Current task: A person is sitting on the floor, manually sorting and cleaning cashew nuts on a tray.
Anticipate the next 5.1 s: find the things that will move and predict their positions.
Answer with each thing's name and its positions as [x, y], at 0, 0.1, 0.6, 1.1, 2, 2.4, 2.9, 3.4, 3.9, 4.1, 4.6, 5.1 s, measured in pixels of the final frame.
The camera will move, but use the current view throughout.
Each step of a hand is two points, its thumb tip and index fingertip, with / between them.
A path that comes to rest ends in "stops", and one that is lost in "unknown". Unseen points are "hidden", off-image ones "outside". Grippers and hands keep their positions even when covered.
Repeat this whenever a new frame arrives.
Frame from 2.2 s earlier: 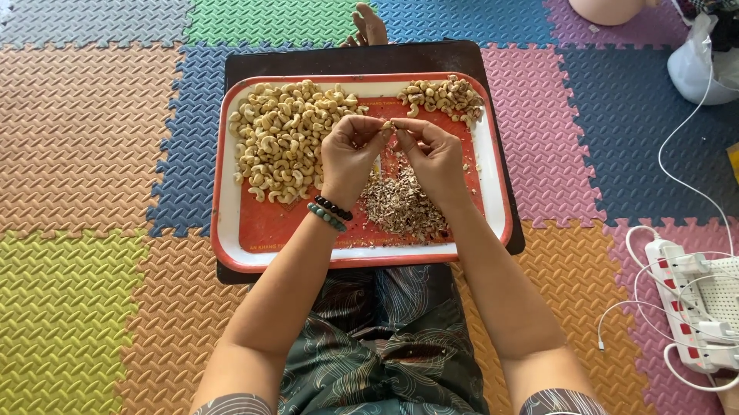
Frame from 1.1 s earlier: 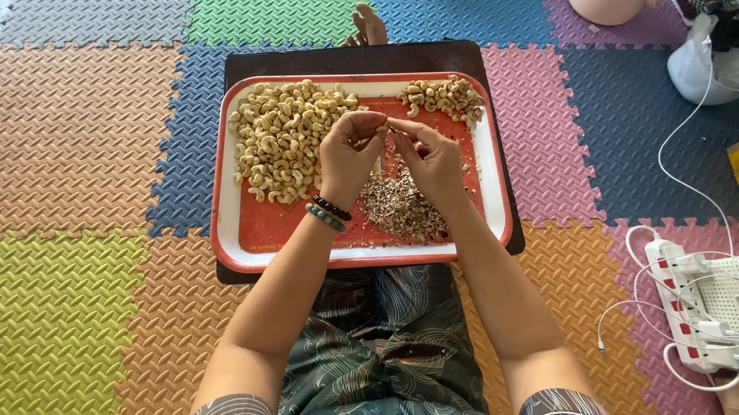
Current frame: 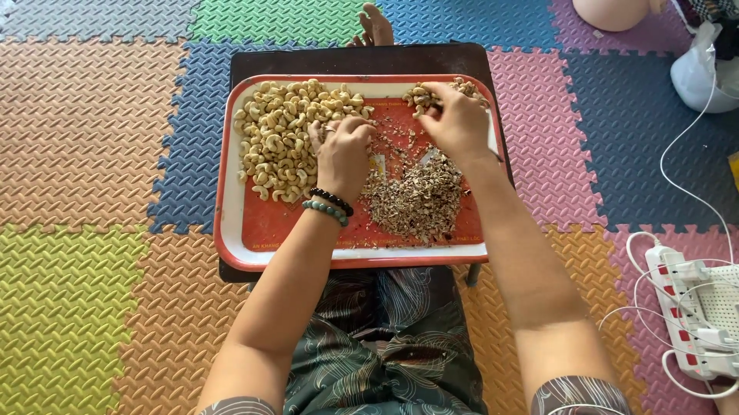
small black-handled knife: [439, 110] [416, 104] [426, 116] [438, 138] [433, 144] [430, 147] [426, 146] [427, 149] [426, 148] [482, 175] [426, 149] [428, 147]
left hand: [360, 138]/[375, 129] [353, 127]/[368, 114] [382, 126]/[393, 120] [381, 128]/[378, 108] [393, 137]/[390, 113] [396, 140]/[393, 115] [384, 134]/[389, 123] [388, 138]/[391, 118] [390, 140]/[393, 124] stops
right hand: [425, 115]/[423, 86] [399, 107]/[396, 68] [399, 127]/[404, 80] [417, 126]/[407, 105] [405, 133]/[399, 118] [400, 139]/[401, 115] [399, 135]/[393, 125] [395, 141]/[395, 125] [398, 140]/[396, 122] stops

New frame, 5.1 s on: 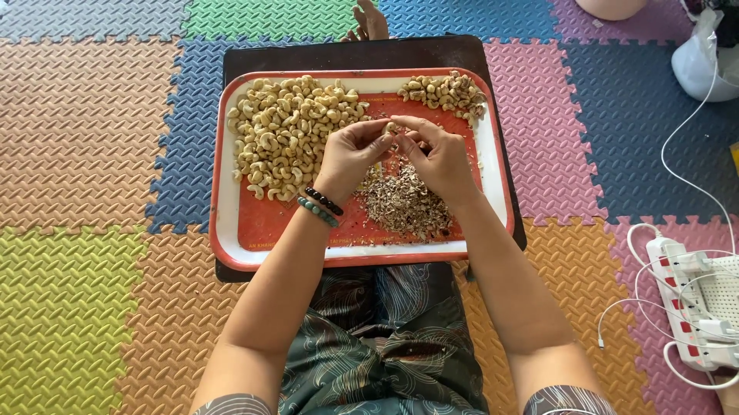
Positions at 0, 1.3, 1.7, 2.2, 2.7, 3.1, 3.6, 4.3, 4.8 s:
small black-handled knife: [423, 144] [474, 182] [482, 156] [489, 130] [413, 124] [416, 142] stops
left hand: [389, 135]/[385, 121] [378, 124]/[387, 124] [348, 109]/[356, 106] [349, 114]/[337, 89] [383, 127]/[384, 115] [378, 123]/[379, 111] [385, 129]/[383, 111] [390, 134]/[387, 126] [389, 134]/[387, 126]
right hand: [395, 135]/[390, 117] [403, 130]/[393, 117] [439, 105]/[448, 78] [428, 97]/[426, 57] [385, 129]/[402, 80] [389, 132]/[386, 117] [392, 132]/[390, 109] [393, 128]/[385, 121] [388, 132]/[385, 121]

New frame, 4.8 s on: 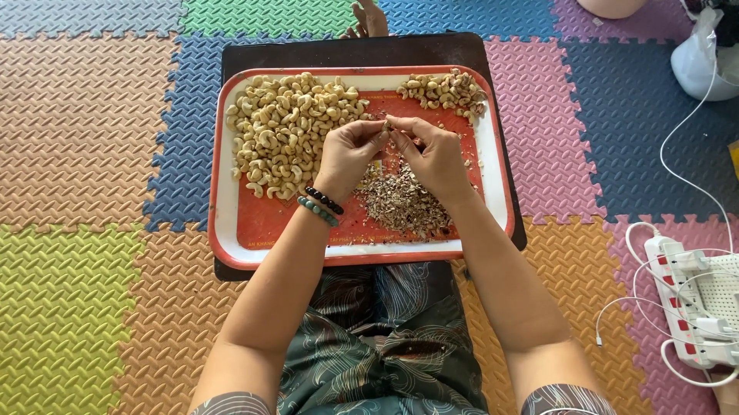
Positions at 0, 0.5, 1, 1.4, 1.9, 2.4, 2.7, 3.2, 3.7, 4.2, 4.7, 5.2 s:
small black-handled knife: [417, 142] [418, 142] [417, 143] [412, 141] [422, 139] [418, 144] [470, 175] [417, 143] stops
left hand: [387, 133]/[386, 125] [382, 128]/[382, 118] [382, 131]/[384, 116] [381, 131]/[383, 120] [378, 126]/[385, 117] [380, 128]/[384, 115] [376, 124]/[384, 122] [382, 129]/[384, 117] [384, 129]/[382, 118] [379, 127]/[382, 112] stops
right hand: [386, 131]/[383, 120] [389, 134]/[386, 112] [386, 134]/[383, 111] [390, 133]/[383, 117] [398, 129]/[393, 105] [390, 130]/[385, 110] [396, 130]/[389, 118] [391, 130]/[388, 110] [393, 132]/[386, 112] [391, 129]/[386, 107] [389, 133]/[383, 113] [389, 127]/[387, 120]

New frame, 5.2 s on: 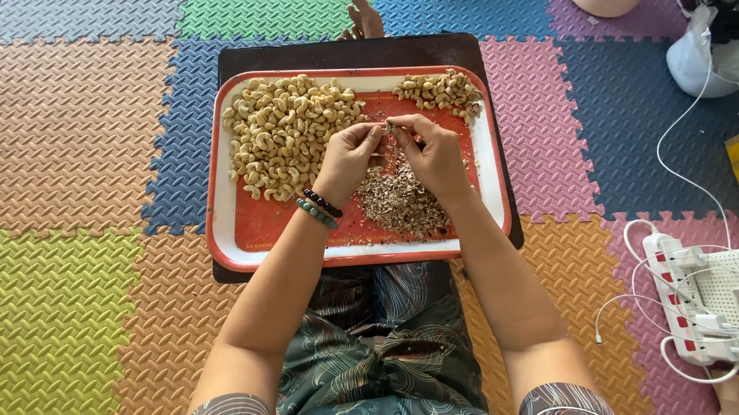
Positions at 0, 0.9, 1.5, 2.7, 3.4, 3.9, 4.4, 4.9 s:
left hand: [375, 127]/[386, 125] [378, 130]/[385, 123] [370, 122]/[383, 122] [367, 120]/[371, 114] [381, 130]/[383, 111] [379, 134]/[379, 117] stops

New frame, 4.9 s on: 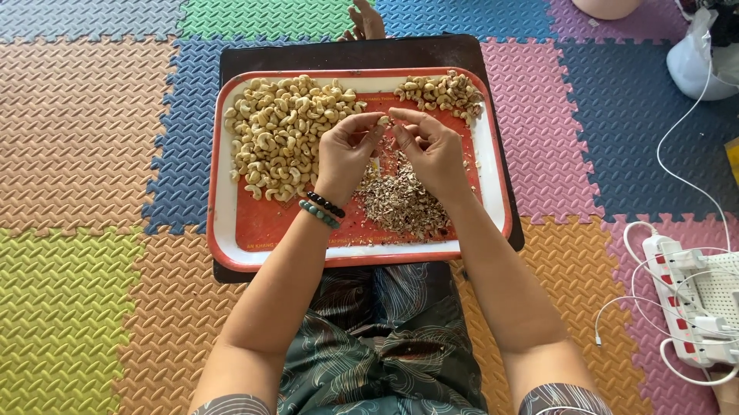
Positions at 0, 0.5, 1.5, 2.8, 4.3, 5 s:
small black-handled knife: [420, 141] [422, 141] [429, 110] [415, 141] stops
right hand: [394, 127]/[391, 110] [393, 125]/[388, 110] [416, 115]/[413, 78] [391, 130]/[386, 114] stops

